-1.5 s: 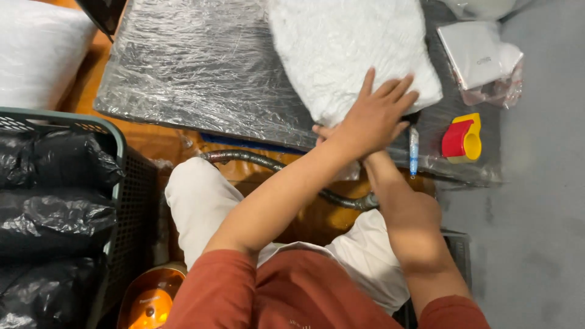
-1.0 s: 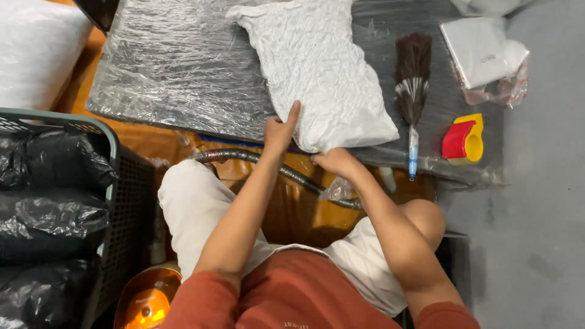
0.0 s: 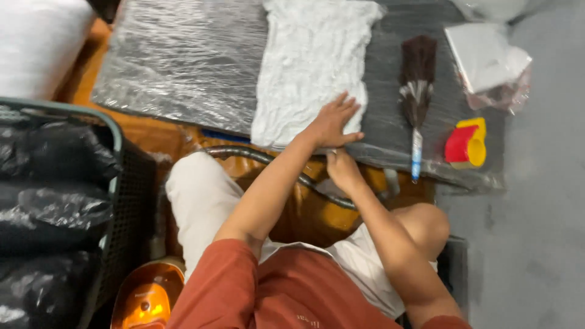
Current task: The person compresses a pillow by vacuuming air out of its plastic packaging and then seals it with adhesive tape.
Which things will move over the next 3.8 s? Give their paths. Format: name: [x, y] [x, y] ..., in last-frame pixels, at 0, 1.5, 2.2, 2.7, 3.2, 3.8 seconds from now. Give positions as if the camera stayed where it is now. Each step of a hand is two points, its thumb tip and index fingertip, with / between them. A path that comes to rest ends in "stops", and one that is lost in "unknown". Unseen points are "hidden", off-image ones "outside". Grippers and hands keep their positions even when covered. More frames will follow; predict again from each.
white pillow in clear plastic bag: [313, 69] [308, 63] [321, 75] [327, 69] [326, 70] [325, 76]
left hand: [361, 139]/[357, 106] outside [234, 139]/[224, 139] [275, 115]/[259, 133] [266, 125]/[244, 132] [331, 153]/[325, 159]
right hand: [328, 152]/[331, 158] [328, 155]/[333, 159] [335, 160]/[336, 165] [341, 153]/[338, 159] [331, 157]/[324, 162] [330, 165]/[329, 168]

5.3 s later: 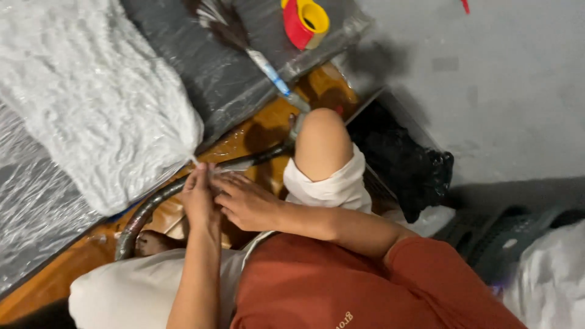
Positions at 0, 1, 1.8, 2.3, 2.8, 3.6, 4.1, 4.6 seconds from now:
white pillow in clear plastic bag: [91, 87] [80, 92] [82, 83] [61, 110] [73, 125] [45, 126] [48, 127] [53, 124]
red and yellow tape dispenser: [304, 22] [304, 22] outside outside [236, 138] [183, 172] [185, 175] [197, 161]
left hand: [201, 166]/[204, 167] [188, 170]/[195, 167] [191, 167]/[185, 164] [162, 182]/[157, 177] [172, 180]/[184, 173] [144, 199]/[180, 172] [151, 190]/[178, 175] [163, 183]/[178, 177]
right hand: [221, 210]/[216, 200] [326, 115]/[319, 116] [300, 24]/[316, 0] [307, 17]/outside [266, 140]/[252, 123] [210, 160]/[193, 155] [209, 162]/[203, 162] [224, 147]/[211, 147]

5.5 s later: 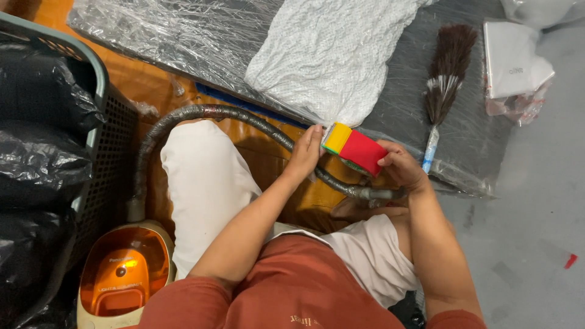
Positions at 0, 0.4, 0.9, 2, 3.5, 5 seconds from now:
white pillow in clear plastic bag: [335, 38] [335, 38] [332, 41] [338, 56] [343, 54] [346, 50]
red and yellow tape dispenser: [355, 148] [354, 148] [353, 150] [398, 191] [366, 187] [479, 147]
strip of clear adhesive tape: hidden hidden hidden [348, 159] [337, 154] [338, 145]
right hand: [381, 164]/[370, 154] [380, 164]/[370, 154] [368, 153]/[370, 160] [408, 190]/[412, 197] [370, 191]/[376, 199] [345, 155]/[350, 140]

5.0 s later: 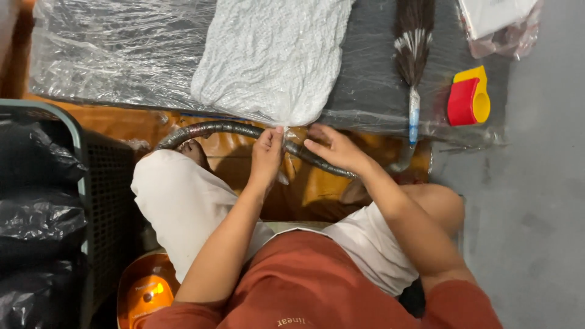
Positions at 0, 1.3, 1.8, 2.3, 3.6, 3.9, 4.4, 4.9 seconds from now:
white pillow in clear plastic bag: [279, 41] [272, 48] [271, 46] [267, 38] [278, 57] [280, 57] [277, 59] [275, 60]
strip of clear adhesive tape: [300, 136] [268, 140] [285, 134] hidden [307, 148] [309, 155] [305, 151] [306, 149]
left hand: [279, 128]/[285, 139] [273, 135]/[283, 145] [272, 135]/[280, 143] [269, 136]/[277, 145] [286, 142]/[292, 144] [294, 143]/[293, 145] stops
right hand: [307, 145]/[314, 127] [266, 142]/[265, 142] [290, 139]/[299, 144] [243, 136]/[241, 120] [324, 165]/[321, 162] [331, 166]/[324, 167] [317, 159]/[315, 156] [322, 156]/[318, 151]

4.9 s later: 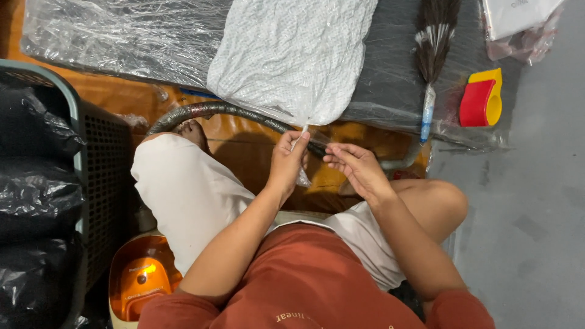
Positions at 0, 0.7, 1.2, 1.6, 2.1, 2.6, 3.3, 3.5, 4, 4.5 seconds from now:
white pillow in clear plastic bag: [296, 41] [297, 43] [297, 45] [298, 44] [296, 43] [297, 45] [295, 41] [296, 40] [299, 31] [313, 39]
left hand: [307, 134]/[307, 137] [307, 133]/[308, 136] [306, 134]/[307, 136] [306, 137]/[307, 138] [308, 134]/[309, 137] [308, 135]/[313, 143] [297, 135]/[302, 138] [298, 135]/[300, 138] [308, 145]/[304, 140] [317, 142]/[319, 146]
right hand: [335, 150]/[331, 144] [342, 147]/[342, 139] [344, 145]/[350, 132] [325, 149]/[327, 135] [332, 148]/[332, 141] [334, 144]/[324, 142] [294, 133]/[290, 137] [297, 141]/[299, 143] [285, 131]/[289, 128] [332, 140]/[335, 136]

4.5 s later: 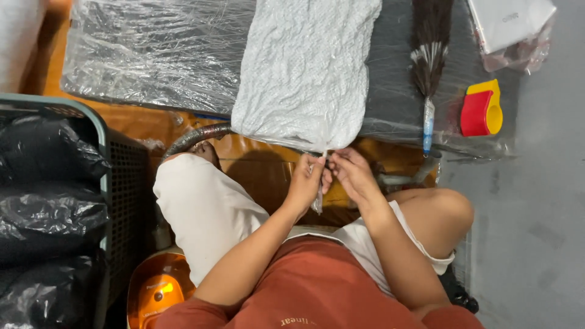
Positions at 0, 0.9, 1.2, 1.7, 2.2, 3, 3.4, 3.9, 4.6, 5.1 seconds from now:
white pillow in clear plastic bag: [309, 64] [306, 67] [306, 68] [304, 68] [307, 63] [321, 36] [323, 34] [326, 34] [331, 32] [337, 25]
left hand: [319, 158]/[321, 161] [318, 154]/[318, 160] [319, 155]/[317, 159] [319, 154]/[314, 156] [319, 149]/[319, 152] [327, 139]/[326, 141] [333, 134]/[335, 112] [325, 113]/[334, 102] [337, 105]/[336, 64] [335, 112]/[351, 67]
right hand: [333, 155]/[337, 151] [327, 150]/[327, 152] [321, 152]/[323, 147] [319, 152]/[317, 140] [320, 154]/[321, 147] [325, 144]/[331, 131] [333, 127]/[335, 122] [339, 130]/[361, 96] [336, 106]/[346, 89] [348, 80]/[349, 89]

